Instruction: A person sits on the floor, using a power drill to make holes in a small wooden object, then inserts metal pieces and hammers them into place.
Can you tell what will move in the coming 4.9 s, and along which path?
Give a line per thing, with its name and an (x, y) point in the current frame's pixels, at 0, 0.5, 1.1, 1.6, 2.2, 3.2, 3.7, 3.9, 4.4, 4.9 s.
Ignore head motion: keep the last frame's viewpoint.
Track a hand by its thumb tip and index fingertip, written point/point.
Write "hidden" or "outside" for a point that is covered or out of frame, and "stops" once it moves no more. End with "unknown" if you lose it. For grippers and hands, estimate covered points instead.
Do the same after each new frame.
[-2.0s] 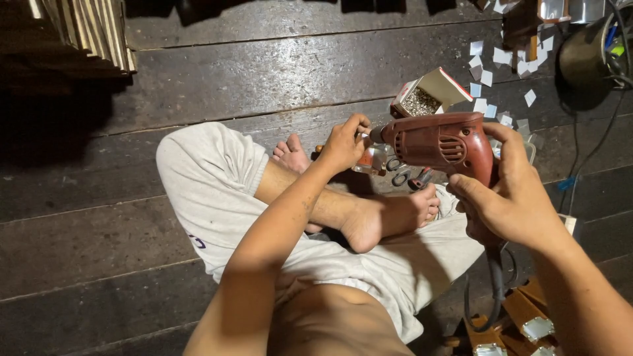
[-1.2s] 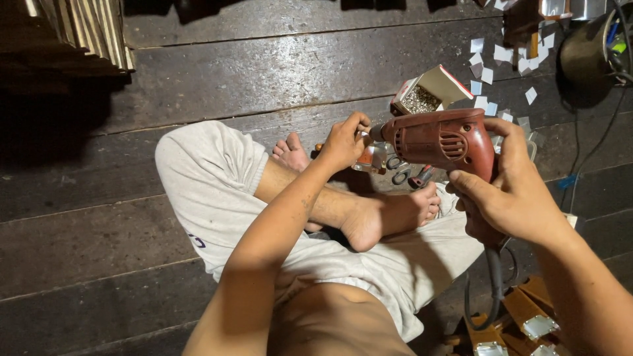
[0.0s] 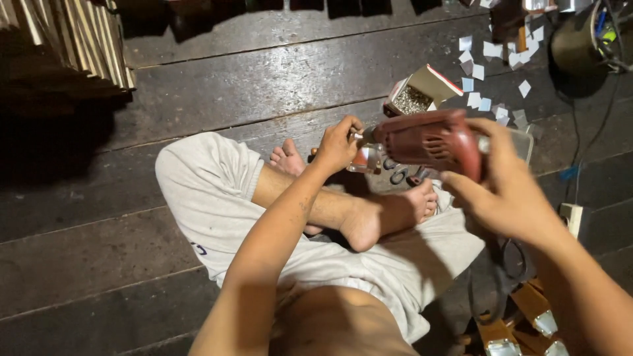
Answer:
red power drill: (435, 143) (562, 268) (473, 292) (452, 314) stops
small wooden holder with metal lining: (363, 157) (362, 156) (365, 157) (366, 158) (367, 159) (364, 157) (364, 156) (363, 156) (367, 178) (365, 158)
left hand: (352, 140)/(361, 131) (362, 142)/(361, 131) (364, 144)/(363, 137) (365, 145)/(363, 136) (364, 145)/(362, 137) (361, 145)/(360, 134) (361, 145)/(361, 136) (360, 145)/(360, 136) (365, 162)/(366, 152) (364, 144)/(362, 137)
right hand: (446, 180)/(466, 124) (565, 295)/(563, 272) (465, 320)/(492, 325) (420, 117)/(419, 94) (401, 106)/(406, 99) (403, 104)/(404, 99) unknown

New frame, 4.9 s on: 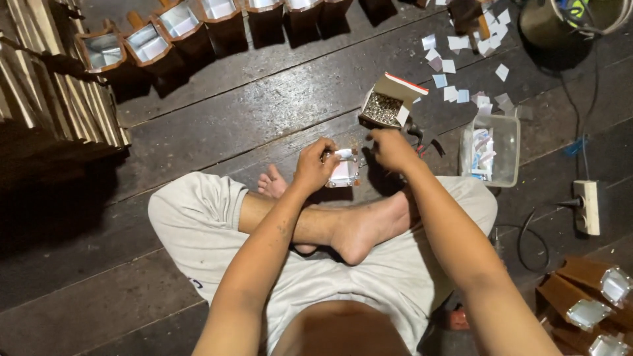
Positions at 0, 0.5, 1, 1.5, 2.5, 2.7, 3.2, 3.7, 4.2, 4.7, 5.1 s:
red and black claw hammer: (420, 146) (420, 146) (420, 146) (420, 146) (420, 146) (420, 146) (424, 150) (427, 153) (376, 166) (363, 176) (354, 171)
right hand: (373, 150)/(369, 140) (366, 164)/(364, 158) (363, 150)/(366, 145) (355, 152)/(355, 146) (348, 147)/(348, 149) (347, 149)/(348, 147) (379, 132)/(389, 133) (425, 152)/(428, 153) (371, 182)/(380, 165) (366, 185)/(369, 165) (365, 188)/(365, 160)

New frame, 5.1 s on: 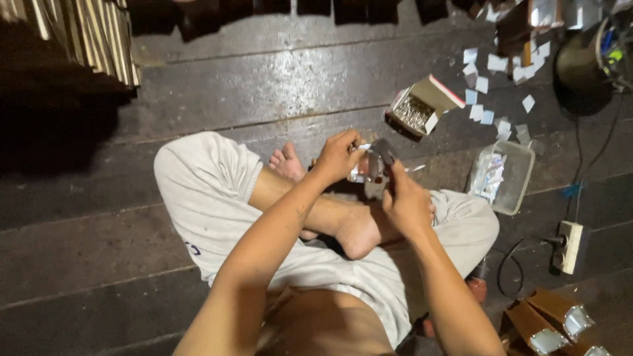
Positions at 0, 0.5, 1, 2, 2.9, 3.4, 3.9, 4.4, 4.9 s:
red and black claw hammer: (388, 170) (430, 162) (436, 173) hidden (447, 173) (447, 173) (459, 171) (471, 169) (395, 175)
right hand: (388, 188)/(395, 160) (417, 179)/(435, 153) (438, 170)/(442, 164) (421, 105)/(428, 103) (372, 139)/(372, 133) (361, 142)/(362, 140) (395, 142)/(416, 134) (453, 179)/(459, 174) (379, 188)/(392, 178)

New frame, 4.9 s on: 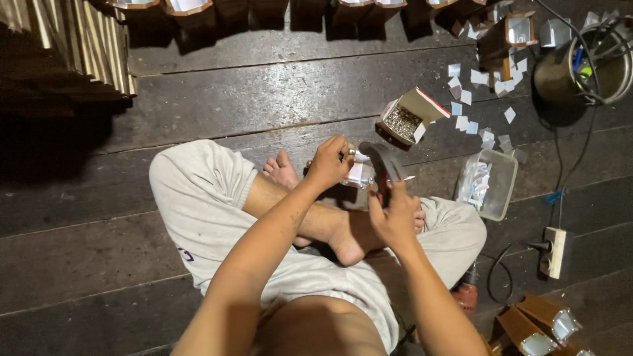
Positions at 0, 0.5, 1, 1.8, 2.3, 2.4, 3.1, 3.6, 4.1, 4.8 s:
red and black claw hammer: (383, 180) (378, 180) (371, 173) (382, 173) (454, 170) (450, 175) (419, 170) stops
small metal strip: hidden hidden hidden hidden hidden hidden hidden hidden (498, 190) (356, 154)
left hand: (349, 157)/(341, 157) (350, 157)/(342, 156) (350, 159)/(342, 156) (352, 157)/(343, 154) (356, 156)/(361, 145) (359, 155)/(370, 144) (367, 159)/(369, 141) (343, 156)/(347, 147) (345, 159)/(350, 148) (351, 160)/(354, 141)
right hand: (370, 195)/(382, 186) (371, 195)/(380, 176) (370, 191)/(378, 173) (369, 191)/(377, 171) (440, 174)/(460, 159) (446, 167)/(459, 160) (471, 191)/(476, 187) (496, 186)/(505, 182) (497, 189)/(506, 185) (369, 150)/(373, 145)

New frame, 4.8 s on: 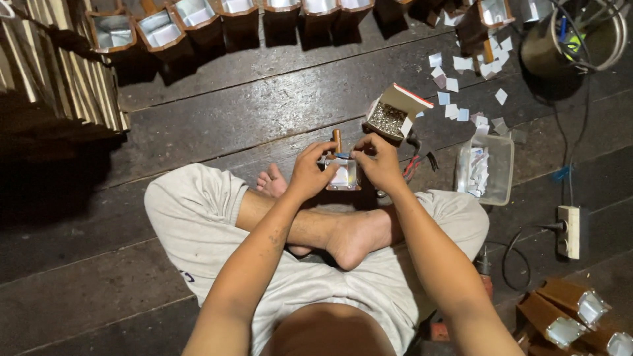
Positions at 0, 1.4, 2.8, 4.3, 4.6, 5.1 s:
red power drill: (482, 289) (482, 289) (482, 289) (482, 289) (481, 296) (480, 303)
left hand: (337, 164)/(337, 145) (333, 162)/(340, 151) (341, 164)/(341, 153) (343, 165)/(344, 159) stops
right hand: (355, 152)/(357, 146) (345, 170)/(343, 161) (349, 163)/(350, 152) (460, 165)/(468, 158) (442, 165)/(451, 160) (463, 175)/(476, 172)

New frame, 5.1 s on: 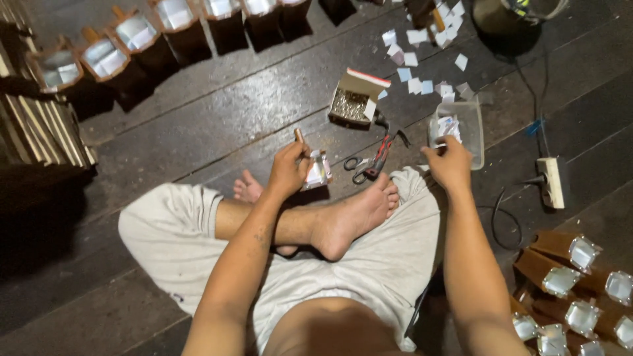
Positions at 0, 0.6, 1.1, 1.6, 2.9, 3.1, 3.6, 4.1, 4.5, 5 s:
red power drill: (454, 272) (472, 279) (479, 274) (559, 284) (163, 166) (159, 166) (161, 170) (156, 167) (174, 163) (161, 174)
left hand: (309, 159)/(309, 157) (308, 160)/(310, 157) (308, 161)/(307, 159) (310, 160)/(304, 161) (310, 157)/(298, 162) (310, 157)/(297, 163) (310, 157)/(295, 164) (307, 159)/(297, 161) (306, 159)/(293, 164) (306, 160)/(291, 165)
right hand: (431, 149)/(444, 143) (457, 302)/(479, 318) (477, 285)/(472, 273) (554, 299)/(589, 263) (379, 178)/(385, 121) (378, 176)/(383, 122) (371, 178)/(375, 124) (359, 173)/(365, 123) (349, 173)/(349, 120) (345, 177)/(344, 124)

